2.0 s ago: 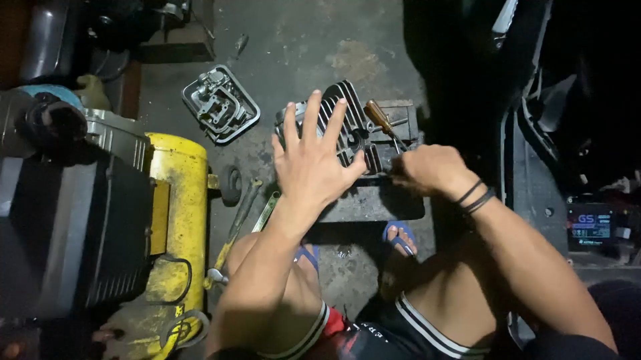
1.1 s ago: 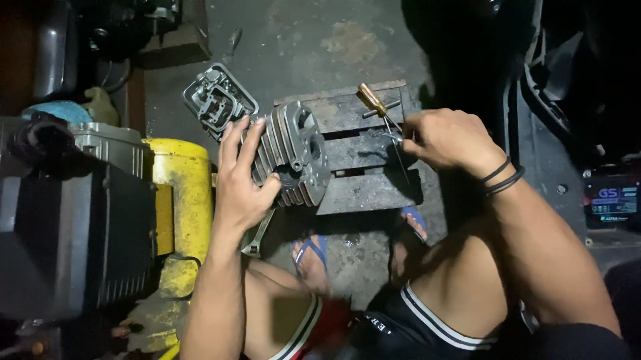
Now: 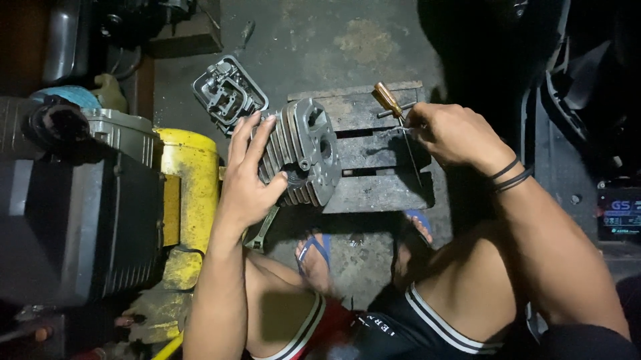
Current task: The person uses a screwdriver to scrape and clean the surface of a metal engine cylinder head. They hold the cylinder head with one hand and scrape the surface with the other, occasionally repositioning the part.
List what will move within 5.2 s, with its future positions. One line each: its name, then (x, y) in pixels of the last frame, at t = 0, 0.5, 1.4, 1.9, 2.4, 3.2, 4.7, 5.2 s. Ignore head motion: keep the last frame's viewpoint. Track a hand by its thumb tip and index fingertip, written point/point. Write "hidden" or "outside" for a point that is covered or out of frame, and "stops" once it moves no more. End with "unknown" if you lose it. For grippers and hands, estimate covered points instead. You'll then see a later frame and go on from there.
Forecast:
finned metal cylinder head: (299, 153) (300, 153) (307, 149) (309, 150) (305, 152) (299, 154) (316, 143) (315, 139)
thin metal scraping tool: (409, 129) (414, 139) (416, 138) (430, 148) (432, 149) (430, 150) (336, 170) (430, 175)
left hand: (285, 177)/(274, 119) (285, 177)/(274, 117) (296, 170)/(296, 115) (294, 170)/(293, 115) (283, 172)/(281, 119) (275, 174)/(271, 124) (304, 147)/(297, 110) (309, 152)/(302, 116)
right hand: (420, 137)/(410, 124) (421, 142)/(418, 128) (423, 142)/(424, 131) (424, 138)/(424, 131) (424, 134)/(424, 127) (417, 131)/(417, 126) (339, 167)/(347, 169) (331, 170)/(350, 172)

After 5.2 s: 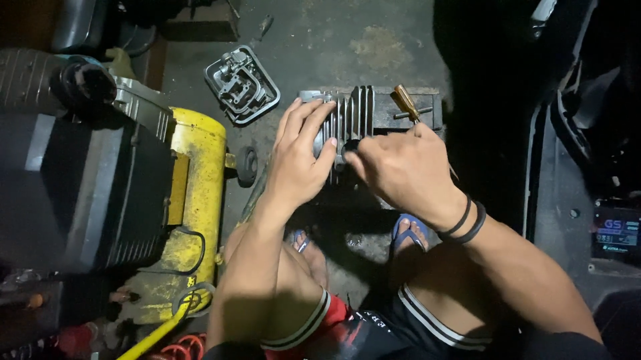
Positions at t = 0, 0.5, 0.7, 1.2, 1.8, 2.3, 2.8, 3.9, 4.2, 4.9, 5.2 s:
finned metal cylinder head: (340, 128) (337, 131) (341, 129) (343, 114) (350, 114) (354, 125) (359, 115) (358, 124) stops
thin metal scraping tool: (451, 172) (439, 180) (435, 182) (424, 189) (428, 181) (374, 136) (390, 129) (373, 137) (373, 139) hidden hidden
left hand: (333, 141)/(331, 104) (332, 194)/(324, 104) (336, 193)/(329, 96) (355, 163)/(335, 81) (360, 161)/(336, 100) (364, 153)/(349, 96) (372, 143)/(379, 137) (365, 121)/(348, 85) (365, 122)/(348, 88) (364, 122)/(347, 85) (365, 121)/(347, 83)
right hand: (354, 159)/(371, 164) (367, 156)/(368, 154) (376, 144)/(385, 145) (370, 113)/(394, 122) (380, 125)/(386, 119) (380, 137)/(404, 149) (379, 141)/(402, 149) (380, 142)/(383, 135) (379, 141)/(383, 137) (375, 134)/(383, 138) (382, 136)/(386, 130)

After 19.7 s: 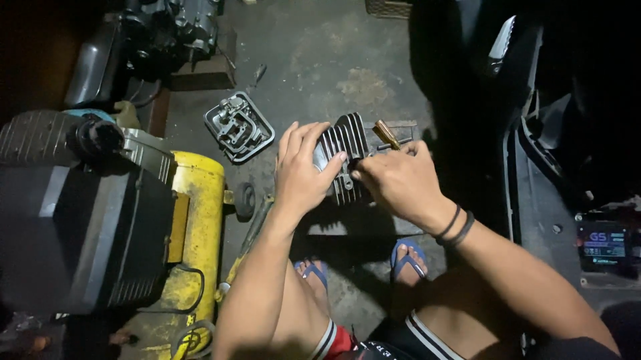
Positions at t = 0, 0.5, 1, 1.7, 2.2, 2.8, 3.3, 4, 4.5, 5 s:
right hand: (360, 173)/(362, 171) (360, 170)/(361, 167) (361, 169)/(363, 170) (361, 168)/(365, 168) (360, 165)/(365, 167) (363, 165)/(364, 167) (368, 166)/(366, 163) (363, 167)/(366, 166) (366, 166)/(366, 166) (371, 164)/(364, 160)

